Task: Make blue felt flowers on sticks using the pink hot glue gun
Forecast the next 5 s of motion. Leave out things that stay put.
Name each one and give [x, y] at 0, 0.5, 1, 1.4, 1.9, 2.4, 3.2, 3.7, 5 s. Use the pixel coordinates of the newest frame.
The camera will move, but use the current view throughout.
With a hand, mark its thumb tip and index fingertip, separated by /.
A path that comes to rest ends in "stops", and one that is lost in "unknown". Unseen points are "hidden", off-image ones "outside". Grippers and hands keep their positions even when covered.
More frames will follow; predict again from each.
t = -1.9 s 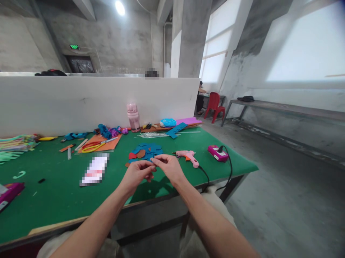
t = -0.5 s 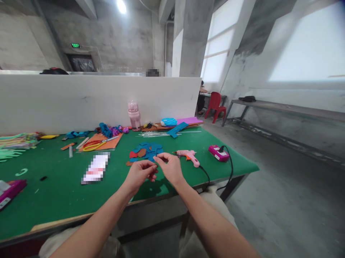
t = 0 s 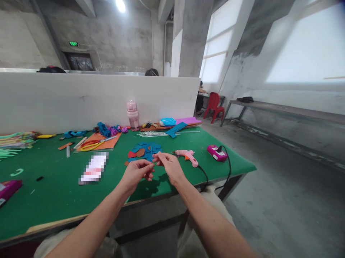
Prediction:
thin stick with blue felt tip: [152, 163] [151, 163] [150, 159] [145, 159] [131, 154] [125, 151] [140, 164] [138, 162] [149, 172]
blue felt petal: hidden hidden hidden hidden hidden [145, 157] [149, 175] [150, 169] [150, 177]
left hand: [156, 165]/[155, 168] [156, 167]/[157, 168] [151, 162]/[151, 159] [146, 158]/[146, 158] [132, 149]/[131, 151] [135, 154]/[134, 155] [152, 171]/[147, 171] [152, 164]/[149, 164] [150, 172]/[148, 173]
right hand: [158, 152]/[153, 158] [152, 159]/[151, 161] [152, 161]/[150, 163] [149, 166]/[147, 168] [162, 150]/[159, 152] [147, 160]/[146, 159] [150, 169]/[152, 168] [151, 168]/[154, 168] [193, 155]/[197, 160]

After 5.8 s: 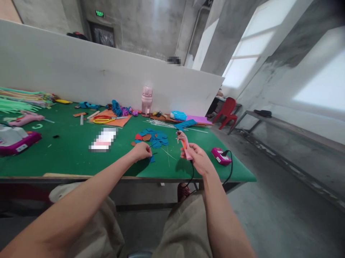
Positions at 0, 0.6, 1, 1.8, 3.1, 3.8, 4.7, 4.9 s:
pink hot glue gun: [184, 143] [170, 151] [167, 152] [165, 152] stops
right hand: [187, 147]/[185, 146] [173, 157]/[170, 151] [170, 160]/[168, 153] [168, 160]/[166, 152] stops

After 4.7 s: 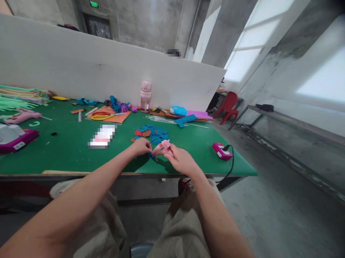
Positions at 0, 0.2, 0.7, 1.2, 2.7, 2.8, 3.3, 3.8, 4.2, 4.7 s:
pink hot glue gun: [163, 148] [163, 147] [164, 147] [166, 146] [188, 139] [192, 142] stops
thin stick with blue felt tip: [150, 152] [150, 152] [150, 152] [150, 152] [141, 128] [142, 129] [150, 133] [162, 137] [166, 141] [166, 141]
blue felt petal: [151, 155] [151, 155] [151, 155] [152, 155] [152, 142] [153, 144] [167, 141] [173, 136] stops
left hand: [152, 152]/[150, 152] [152, 152]/[150, 152] [151, 151]/[151, 152] [150, 151]/[151, 152] [151, 137]/[147, 139] [152, 139]/[148, 141] [157, 138]/[157, 141] [164, 142]/[163, 147] [167, 145]/[169, 150] [167, 147]/[169, 152]
right hand: [166, 155]/[166, 148] [167, 155]/[167, 149] [168, 154]/[169, 150] [170, 154]/[171, 149] [186, 140]/[188, 142] [178, 139]/[178, 141] [169, 140]/[168, 142] [176, 135]/[175, 140] stops

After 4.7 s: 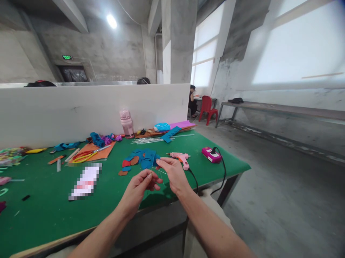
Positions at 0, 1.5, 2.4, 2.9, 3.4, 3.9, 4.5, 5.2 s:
thin stick with blue felt tip: [151, 168] [149, 171] [145, 173] [146, 174] [144, 173] stops
blue felt petal: [155, 162] [147, 164] [147, 166] [147, 166] [146, 165] stops
left hand: [153, 174]/[158, 179] [154, 172]/[158, 175] [145, 170]/[148, 173] [145, 170]/[147, 173] [144, 168]/[144, 170] [144, 168]/[144, 169] [144, 168]/[146, 169] [144, 169]/[141, 172]
right hand: [157, 160]/[158, 166] [151, 166]/[151, 161] [146, 175]/[148, 164] [145, 175]/[149, 166] [143, 174]/[146, 171] [145, 171]/[145, 173] [145, 171]/[145, 173] [143, 174]/[142, 174]

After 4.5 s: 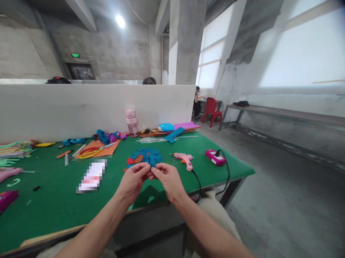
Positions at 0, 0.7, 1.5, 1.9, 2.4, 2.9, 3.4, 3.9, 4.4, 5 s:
left hand: [151, 166]/[151, 167] [150, 167]/[147, 169] [146, 164]/[148, 164] [150, 166]/[149, 169] [149, 168]/[145, 172] [149, 169]/[144, 171] [149, 168]/[146, 170] [147, 165]/[149, 163] [149, 167]/[148, 169] [149, 168]/[150, 164]
right hand: [151, 169]/[151, 171] [149, 172]/[148, 172] [150, 173]/[148, 175] [149, 175]/[148, 176] [148, 177]/[145, 178] [148, 177]/[147, 179] [147, 178]/[146, 179] [150, 174]/[147, 176] [148, 177]/[145, 179] [151, 173]/[148, 176]

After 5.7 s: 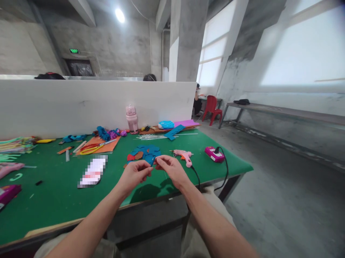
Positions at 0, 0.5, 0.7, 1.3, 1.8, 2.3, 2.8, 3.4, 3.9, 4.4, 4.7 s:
thin stick with blue felt tip: [152, 168] [154, 168] [153, 169] [152, 171] [153, 169] [152, 168] [153, 170] [151, 165] [143, 177] [136, 179] [142, 168]
blue felt petal: [155, 163] [156, 165] [154, 166] [155, 164] [154, 164] [154, 162] [154, 163] [151, 159] [142, 169] [136, 169] [143, 161]
left hand: [155, 168]/[152, 172] [156, 170]/[154, 175] [155, 171]/[154, 176] [157, 170]/[154, 174] [156, 169]/[155, 173] [156, 167]/[154, 172] [156, 168]/[155, 172] [155, 166]/[153, 168] [146, 168]/[145, 170] [141, 177]/[139, 180] [146, 166]/[144, 166]
right hand: [158, 159]/[154, 161] [157, 160]/[156, 168] [154, 163]/[158, 169] [163, 154]/[155, 163] [155, 164]/[155, 166] [164, 155]/[161, 160] [155, 161]/[154, 162] [162, 154]/[157, 156] [145, 183]/[143, 185] [133, 195]/[133, 191] [136, 177]/[135, 173]

